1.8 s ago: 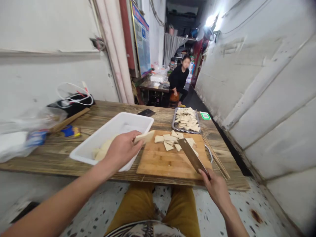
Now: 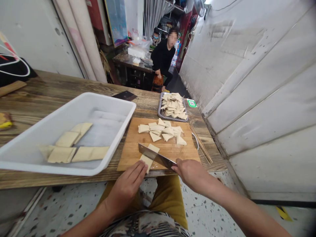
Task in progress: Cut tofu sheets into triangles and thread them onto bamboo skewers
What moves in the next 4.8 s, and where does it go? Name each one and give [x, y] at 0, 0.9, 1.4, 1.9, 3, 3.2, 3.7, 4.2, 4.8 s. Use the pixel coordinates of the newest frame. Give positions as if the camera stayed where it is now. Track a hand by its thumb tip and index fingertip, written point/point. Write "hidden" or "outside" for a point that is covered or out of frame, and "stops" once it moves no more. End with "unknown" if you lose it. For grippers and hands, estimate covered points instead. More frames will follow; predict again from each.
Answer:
steel cleaver: [157, 157] [180, 145] [180, 147] [171, 153] [154, 147] [151, 151] stops
pale tofu sheet: [149, 157] [154, 152] [153, 153] stops
left hand: [138, 178]/[150, 167] [148, 157]/[157, 150] unknown
right hand: [173, 166]/[178, 169] [192, 160]/[192, 165] [192, 162]/[192, 167] [187, 164]/[190, 168] [174, 151]/[181, 153] [171, 150]/[179, 151] [169, 148]/[177, 149] stops

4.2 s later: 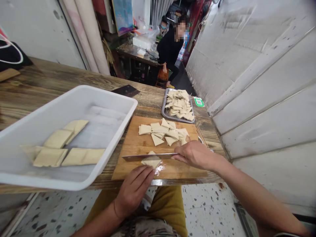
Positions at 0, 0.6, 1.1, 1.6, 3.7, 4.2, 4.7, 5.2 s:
steel cleaver: [150, 157] [151, 157] [151, 159] [152, 158] [189, 158] [190, 158] [172, 156] [156, 162]
pale tofu sheet: [152, 160] [152, 160] [152, 160] [152, 159] [158, 146] stops
pale tofu sheet: [54, 148] [54, 148] [54, 148] [54, 148] [51, 147] [97, 131] [143, 165] [143, 164]
left hand: [148, 184]/[158, 172] [149, 184]/[157, 172] [147, 185]/[156, 173] [150, 178]/[157, 170] [60, 139]/[67, 131] [92, 128]/[95, 110] [142, 160]/[143, 147] [129, 187]/[144, 176]
right hand: [173, 157]/[182, 159] [173, 159]/[179, 159] [172, 160]/[179, 161] [172, 161]/[179, 161] [197, 176]/[195, 177] [196, 174]/[194, 176] [188, 173]/[190, 181] [176, 170]/[183, 172]

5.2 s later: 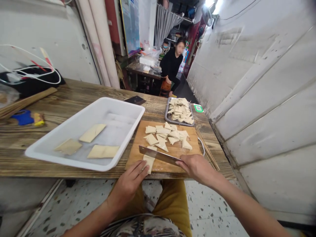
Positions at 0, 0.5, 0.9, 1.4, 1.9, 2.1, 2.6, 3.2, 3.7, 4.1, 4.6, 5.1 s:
steel cleaver: [160, 156] [159, 157] [158, 157] [181, 149] [185, 149] [185, 150] [176, 157] [175, 167] [177, 160] [171, 158] [173, 160] [165, 161]
pale tofu sheet: [149, 159] [149, 159] [148, 158] [152, 152] [151, 154] [151, 156] [154, 160] [153, 160] [154, 160] [154, 160] [154, 159] [153, 161]
left hand: [138, 177]/[151, 167] [139, 178]/[150, 168] [139, 176]/[148, 167] [148, 161]/[157, 154] [151, 159]/[156, 143] [155, 161]/[155, 146] [150, 170]/[151, 157] [153, 167]/[152, 152] [152, 167]/[152, 154] [153, 171]/[151, 158] [152, 171]/[155, 165] [150, 173]/[156, 167]
right hand: [177, 162]/[184, 165] [176, 162]/[183, 165] [176, 163]/[180, 165] [193, 165]/[193, 172] [195, 165]/[194, 171] [196, 166]/[195, 173] [191, 170]/[193, 177] [191, 178]/[194, 187] [193, 175]/[197, 184] [188, 171]/[193, 180] [188, 172]/[193, 181] [182, 170]/[187, 180]

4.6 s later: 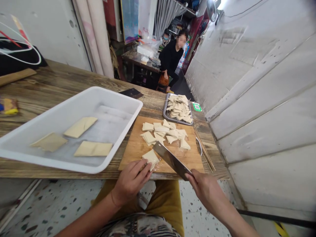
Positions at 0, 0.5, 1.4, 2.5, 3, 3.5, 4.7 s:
steel cleaver: [171, 161] [163, 161] [162, 156] [160, 157] [160, 157] [158, 159] [169, 135]
pale tofu sheet: [151, 159] [149, 161] [150, 161] [151, 162] [151, 162] [151, 159] [147, 143]
left hand: [148, 172]/[152, 165] [146, 173]/[154, 168] [146, 174]/[153, 168] [148, 173]/[152, 171] [147, 173]/[152, 171] [148, 173]/[152, 171] [139, 166]/[146, 154]
right hand: [187, 174]/[191, 183] [181, 173]/[185, 182] [181, 162]/[188, 170] [179, 162]/[186, 167] [177, 163]/[185, 167] [175, 165]/[182, 167] [183, 148]/[186, 152]

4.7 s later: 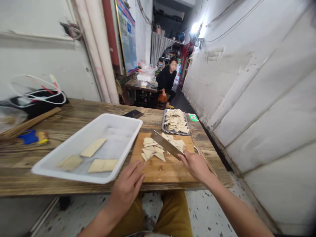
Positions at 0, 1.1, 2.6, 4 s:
steel cleaver: [167, 145] [178, 159] [183, 168] [202, 168]
pale tofu sheet: [93, 147] hidden [171, 166] [178, 163]
right hand: [180, 155]/[184, 160] [187, 172]/[188, 175] [199, 179]/[204, 185] [218, 182]/[220, 192]

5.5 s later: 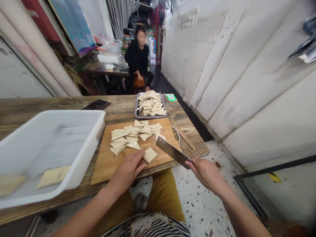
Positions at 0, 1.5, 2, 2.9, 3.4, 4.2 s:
steel cleaver: [173, 152] [150, 150] [150, 151] [150, 152] [151, 154] [160, 139]
pale tofu sheet: [150, 155] [150, 155] [150, 155] [150, 154] [150, 154] [149, 139]
left hand: [147, 164]/[147, 153] [147, 170]/[152, 160] [147, 170]/[151, 161] [147, 171]/[151, 161] [148, 168]/[152, 159] [142, 137]/[146, 133]
right hand: [187, 161]/[192, 168] [168, 149]/[178, 151] [169, 149]/[178, 150] [169, 151]/[176, 149] [168, 153]/[176, 151] [173, 141]/[178, 140]

